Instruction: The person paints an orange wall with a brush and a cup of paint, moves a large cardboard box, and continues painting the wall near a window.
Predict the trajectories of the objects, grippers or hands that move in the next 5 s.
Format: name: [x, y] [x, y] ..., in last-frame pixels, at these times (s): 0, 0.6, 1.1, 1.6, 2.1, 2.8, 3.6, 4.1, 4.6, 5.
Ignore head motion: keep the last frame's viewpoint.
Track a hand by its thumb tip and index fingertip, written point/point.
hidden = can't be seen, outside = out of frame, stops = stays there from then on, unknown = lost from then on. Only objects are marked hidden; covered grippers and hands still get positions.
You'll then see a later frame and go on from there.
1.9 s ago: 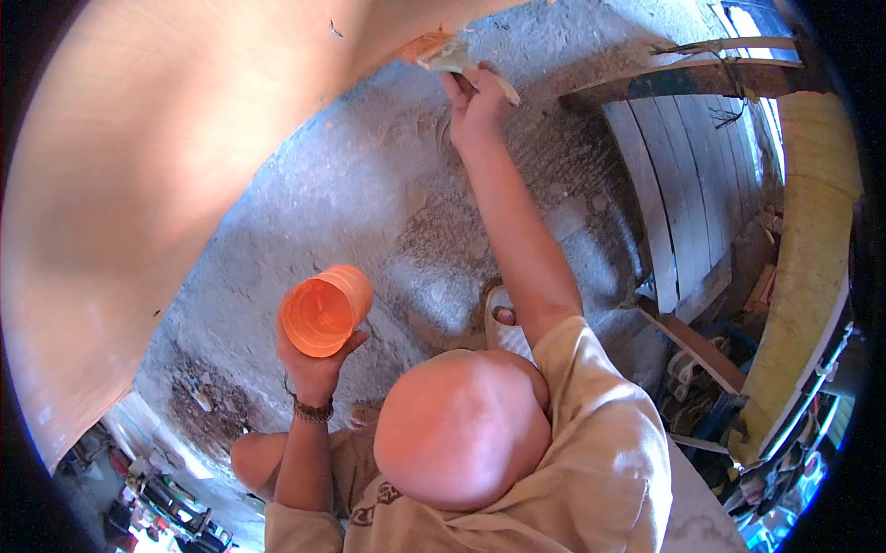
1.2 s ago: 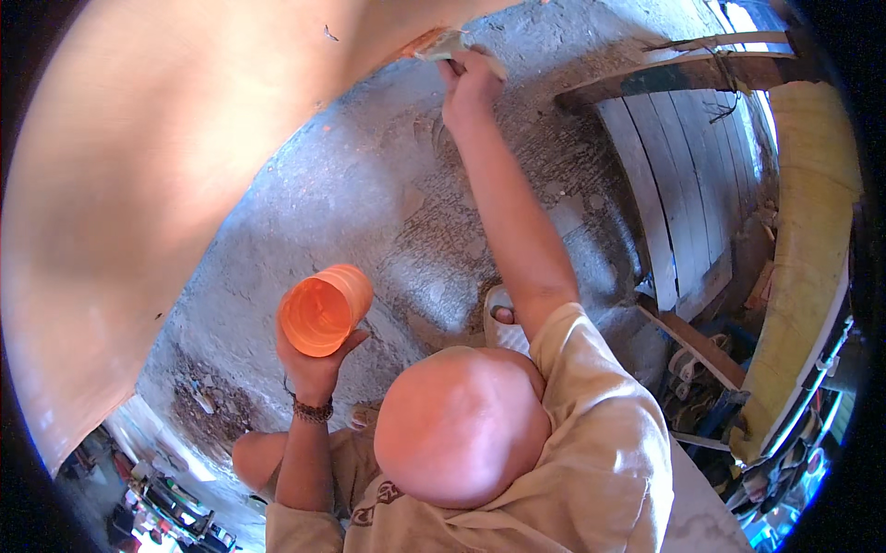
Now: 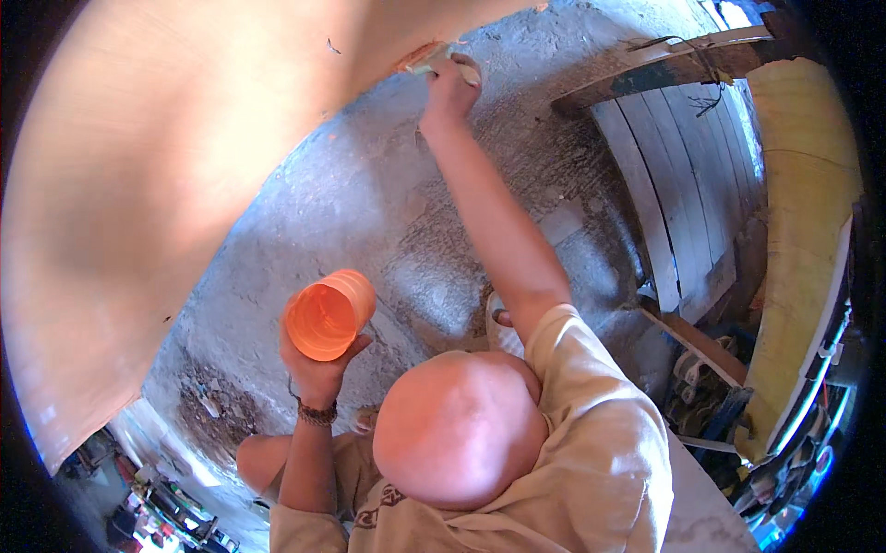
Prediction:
wide paintbrush with pale handle: [435, 58] [448, 43] [483, 4] hidden hidden hidden hidden hidden hidden hidden
orange plastic paint cup: [330, 315] [324, 314] [325, 312] [309, 306] [241, 328] [69, 329] hidden [52, 132] [112, 74] [218, 128]
left hand: [368, 335]/[308, 293] [365, 332]/[305, 291] [364, 322]/[311, 285] [351, 321]/[297, 277] [286, 336]/[214, 301] [126, 363]/[47, 277] unknown
right hand: [439, 57]/[458, 50] [464, 57]/[473, 50] [546, 32]/[554, 16] unknown

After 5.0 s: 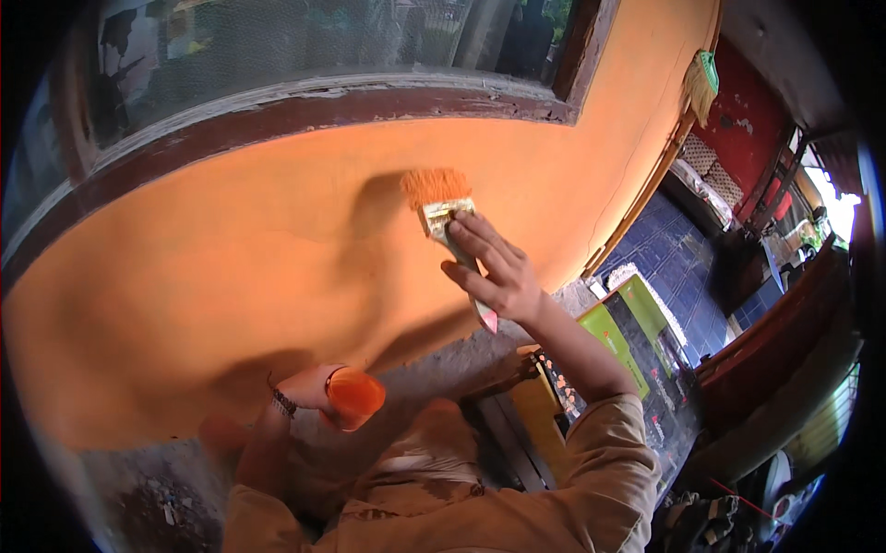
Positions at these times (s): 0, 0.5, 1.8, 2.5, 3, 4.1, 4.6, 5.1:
wide paintbrush with pale handle: [448, 223] [456, 182] [453, 174] [419, 217] [397, 306] [427, 208] [447, 206] [417, 305]
orange plastic paint cup: [354, 397] [357, 398] [366, 396] [371, 398] [372, 411] stops
left hand: [344, 418]/[359, 376] [356, 422]/[360, 378] [361, 425]/[369, 378] [365, 428]/[372, 378] [364, 440]/[373, 390] stops
right hand: [460, 265]/[458, 259] [456, 228]/[455, 222] [454, 222]/[456, 218] [428, 260]/[435, 258] [416, 315]/[405, 312] [434, 257]/[433, 257] [463, 222]/[463, 219] [431, 316]/[424, 315]

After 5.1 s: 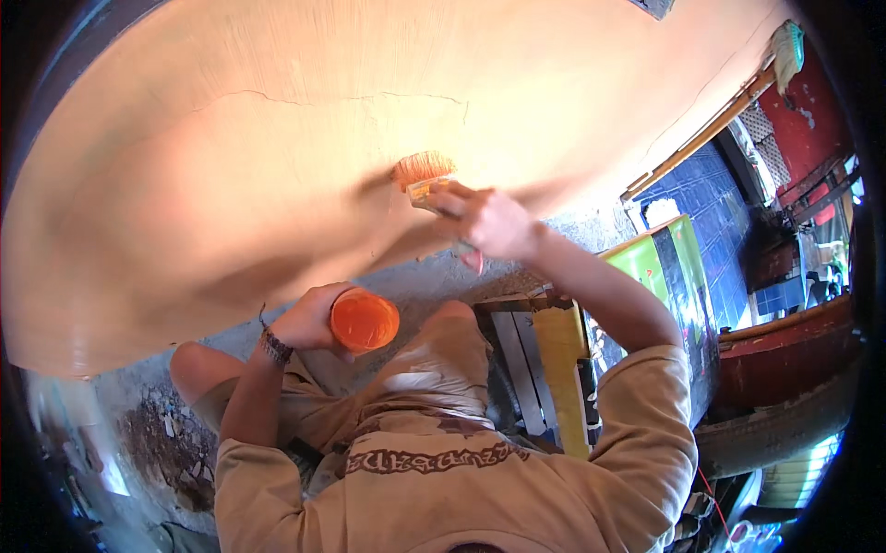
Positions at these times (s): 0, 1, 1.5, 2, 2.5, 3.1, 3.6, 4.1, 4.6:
wide paintbrush with pale handle: [435, 195] [402, 100] [429, 131] [481, 252] [509, 244] [521, 232] [512, 221] [422, 261] [358, 300]
orange plastic paint cup: [362, 327] [350, 331] [352, 340] [400, 323] [446, 339] [463, 382] [381, 351] [370, 315] [342, 326]
right hand: [452, 211]/[443, 210] [422, 172]/[419, 165] [442, 184]/[438, 178] [476, 265]/[479, 258] [487, 252]/[499, 246] [505, 245]/[506, 237] [515, 223]/[518, 217] [468, 246]/[481, 236] [389, 279]/[385, 284]

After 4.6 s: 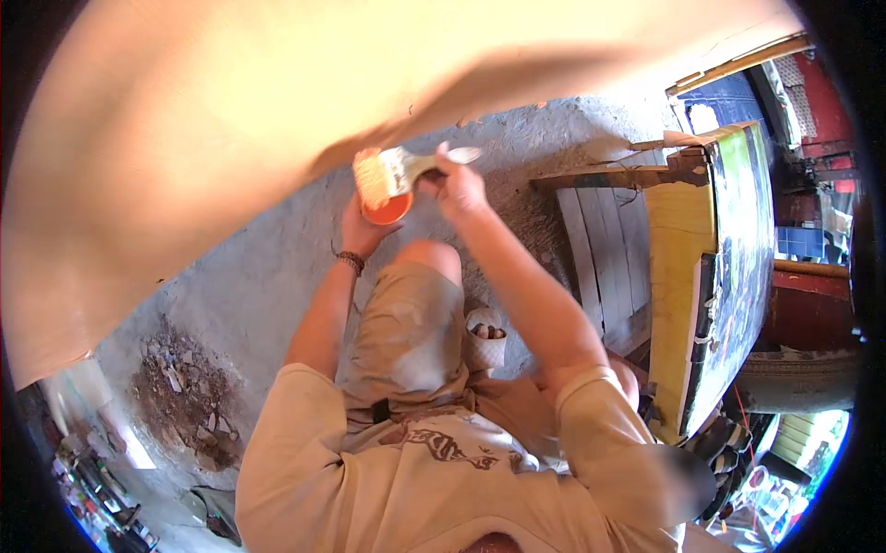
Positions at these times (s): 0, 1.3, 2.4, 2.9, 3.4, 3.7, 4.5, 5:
wide paintbrush with pale handle: [403, 167] [401, 203] stops
orange plastic paint cup: [386, 205] [406, 210] stops
large box with green and black cardboard top: [692, 270] [692, 270] [728, 237] [717, 219] [716, 201] [692, 219] [697, 224] [691, 216]
left hand: [402, 219]/[378, 183] [376, 290]/[362, 271] [706, 114]/[680, 120] [696, 117]/[676, 127] [649, 131]/[636, 128] [643, 144]/[636, 152] [628, 143]/[622, 152] [587, 199]/[593, 204]
right hand: [439, 141]/[431, 148] [535, 174]/[544, 176] [729, 350]/[712, 346] [726, 343]/[706, 340] [763, 349]/[744, 350] [775, 324]/[763, 319] [794, 283]/[782, 276] [802, 204]/[786, 200]

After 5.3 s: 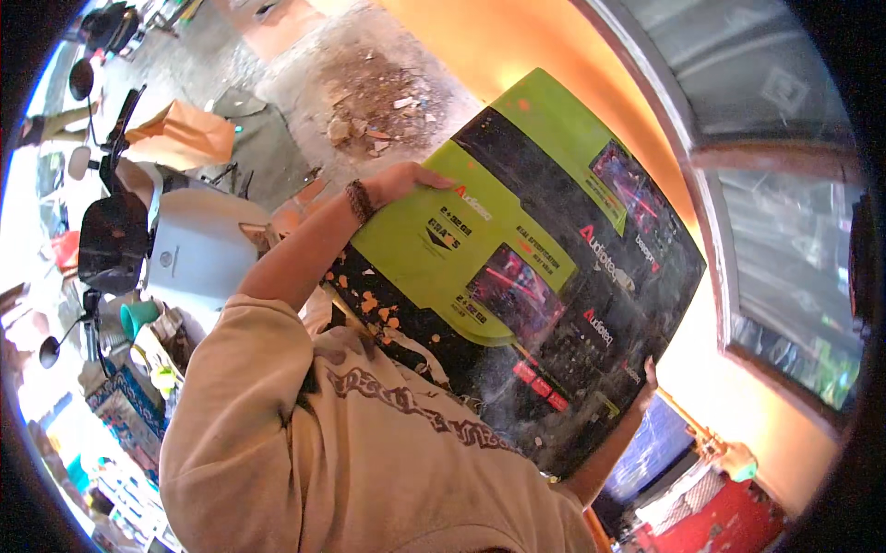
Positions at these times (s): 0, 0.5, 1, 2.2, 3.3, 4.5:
large box with green and black cardboard top: [526, 270] [518, 285] [525, 323] [640, 484] stops
left hand: [450, 180]/[456, 192] [352, 267]/[378, 259] [348, 393]/[346, 369] [532, 525]/[527, 504] [643, 512]/[632, 514] [647, 520]/[642, 511]
right hand: [651, 354]/[646, 343] [686, 321]/[665, 311] [696, 310]/[673, 301] [555, 528]/[569, 509] [644, 506]/[650, 496] [649, 534]/[647, 519]

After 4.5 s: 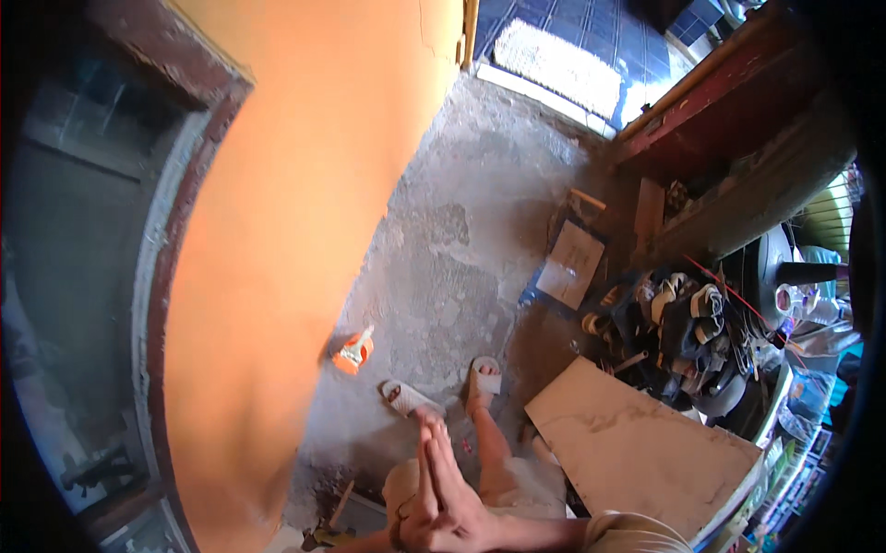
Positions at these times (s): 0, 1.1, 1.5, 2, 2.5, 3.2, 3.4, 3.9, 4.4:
wide paintbrush with pale handle: [354, 351] [354, 351] [354, 351] [354, 351] [354, 351] [354, 351] [354, 351] [341, 357] [322, 362]
orange plastic paint cup: [354, 350] [354, 350] [354, 350] [354, 350] [354, 350] [354, 350] [354, 350] [349, 354] [338, 356]
left hand: [418, 468]/[432, 427] [433, 516]/[430, 506] [435, 516]/[428, 521] [411, 475]/[411, 481] [490, 409]/[502, 414] [407, 352]/[395, 362] [377, 338]/[357, 359] [366, 339]/[352, 349] [358, 334]/[338, 338]
right hand: [420, 529]/[435, 434] [487, 509]/[481, 499] [503, 506]/[513, 502] [471, 460]/[491, 457] [519, 344]/[543, 328] [374, 325]/[373, 318] [356, 340]/[346, 328] [352, 346]/[355, 341] [329, 329]/[325, 324]

